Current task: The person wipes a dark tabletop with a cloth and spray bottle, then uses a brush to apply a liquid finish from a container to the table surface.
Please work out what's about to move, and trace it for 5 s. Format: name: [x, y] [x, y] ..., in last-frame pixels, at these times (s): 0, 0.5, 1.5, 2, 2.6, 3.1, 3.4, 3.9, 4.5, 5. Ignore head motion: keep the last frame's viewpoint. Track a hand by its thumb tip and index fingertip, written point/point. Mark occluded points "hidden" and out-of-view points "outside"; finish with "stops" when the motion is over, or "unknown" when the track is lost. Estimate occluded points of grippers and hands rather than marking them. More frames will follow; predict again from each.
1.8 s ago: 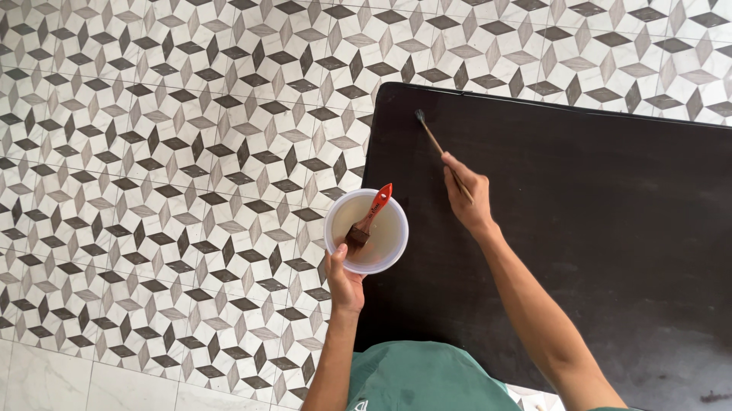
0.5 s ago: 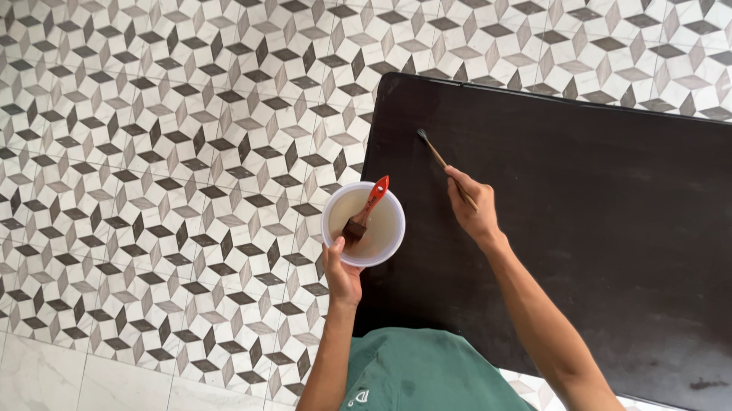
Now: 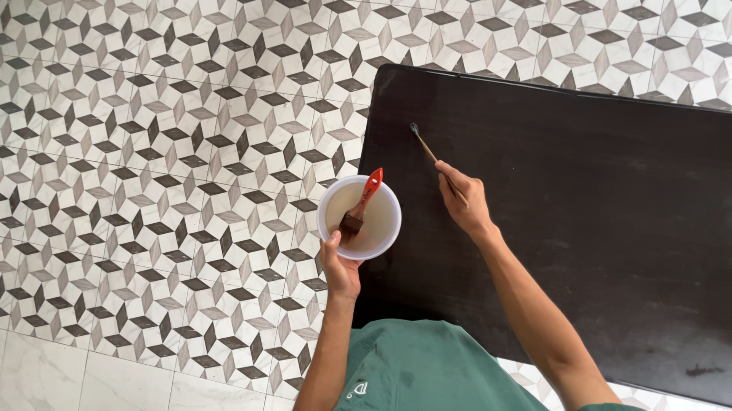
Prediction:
round plastic tub with red-handled brush: [359, 217] [357, 218] [354, 215] [355, 215] [353, 215] [351, 214] [349, 213] stops
long wooden-handled brush: [438, 163] [442, 160] [454, 170] [454, 183] [455, 190] [444, 196] [441, 190] [448, 196] [447, 202] [448, 210]
left hand: [334, 235]/[339, 217] [331, 235]/[335, 217] [331, 233]/[333, 214] [329, 233]/[333, 213] [329, 234]/[331, 214] [326, 233]/[329, 213] stops
right hand: [441, 175]/[437, 162] [444, 172]/[440, 159] [456, 177]/[453, 168] [456, 189]/[453, 179] [459, 194]/[455, 186] [447, 203]/[443, 194] [441, 196]/[437, 185] [448, 202]/[445, 192] [448, 209]/[443, 197] [449, 218]/[446, 206]

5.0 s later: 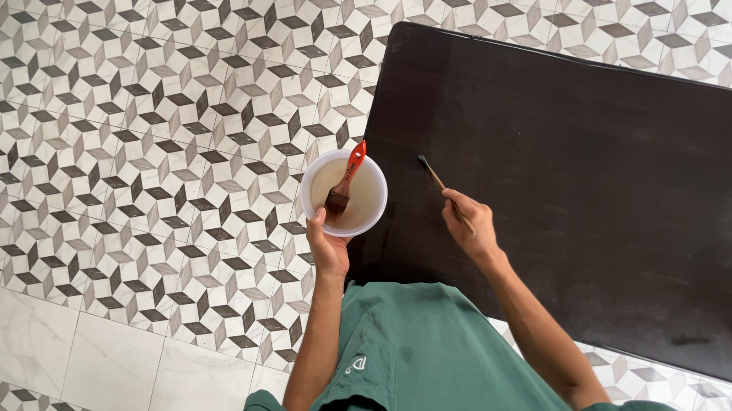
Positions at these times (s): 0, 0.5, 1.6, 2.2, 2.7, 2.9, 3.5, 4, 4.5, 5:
long wooden-handled brush: [446, 194] [446, 204] [443, 211] [446, 211] [447, 213] [453, 207] [451, 211] [452, 217] [449, 223] [442, 221]
right hand: [447, 202]/[444, 191] [447, 214]/[444, 201] [445, 220]/[441, 208] [447, 218]/[446, 208] [448, 222]/[447, 213] [453, 215]/[452, 204] [450, 220]/[450, 209] [452, 225]/[451, 214] [448, 231]/[448, 220] [444, 232]/[443, 221]

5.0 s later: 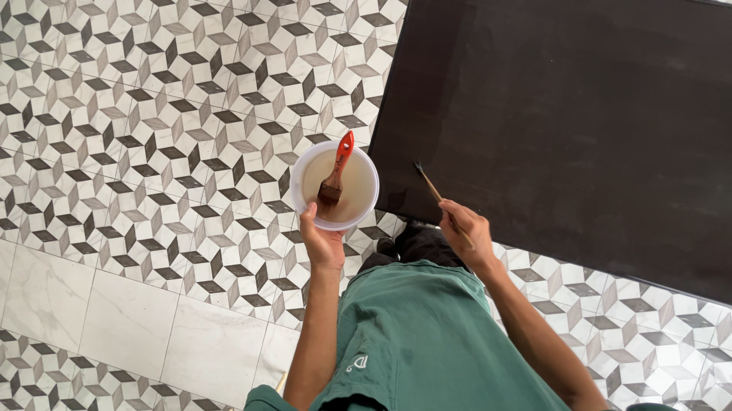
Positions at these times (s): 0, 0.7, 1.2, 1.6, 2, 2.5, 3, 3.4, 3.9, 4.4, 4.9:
round plastic tub with red-handled brush: [334, 185] [336, 185] [336, 185] [337, 185] [338, 186] [338, 186] [338, 187] [347, 193] [368, 192] [370, 182] [375, 185]
long wooden-handled brush: [443, 204] [453, 208] [451, 213] [446, 213] [451, 214] [451, 221] [454, 231] [451, 236] [513, 229] [465, 225] [435, 216]
left hand: [310, 207]/[316, 188] [312, 207]/[317, 188] [311, 205]/[317, 187] [312, 206]/[320, 188] [313, 206]/[320, 188] [312, 207]/[321, 191] [313, 206]/[319, 190] [322, 211]/[328, 193] [342, 209]/[347, 195] [347, 201]/[344, 185] [350, 203]/[350, 191]
right hand: [444, 215]/[444, 204] [453, 216]/[452, 205] [450, 220]/[449, 210] [446, 220]/[445, 211] [451, 221]/[450, 211] [451, 230]/[448, 221] [453, 237]/[451, 227] [450, 240]/[447, 227] [527, 235]/[520, 223] [466, 227]/[461, 213] [431, 216]/[428, 205]

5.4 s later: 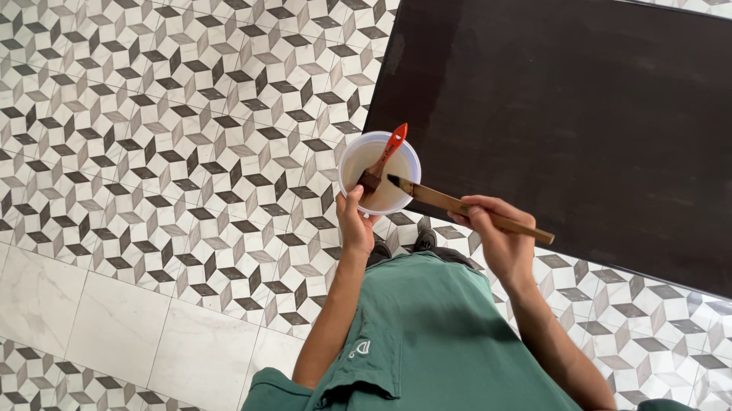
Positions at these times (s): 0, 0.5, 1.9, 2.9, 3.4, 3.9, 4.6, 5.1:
round plastic tub with red-handled brush: [380, 174] [379, 159] [360, 160] [355, 160] [365, 165] [371, 171] stops
long wooden-handled brush: [469, 209] [487, 208] [463, 228] [476, 220] [467, 224] [458, 227] [454, 234] [454, 221]
left hand: [357, 189]/[357, 179] [357, 175]/[357, 173] [337, 173]/[341, 173] [331, 175]/[334, 173] [339, 180]/[341, 171] [344, 183]/[348, 174] stops
right hand: [475, 206]/[464, 199] [500, 204]/[486, 200] [468, 238]/[463, 221] [487, 233]/[482, 215] [468, 235]/[469, 220] [460, 239]/[460, 223] [456, 244]/[454, 228] [453, 233]/[453, 218]

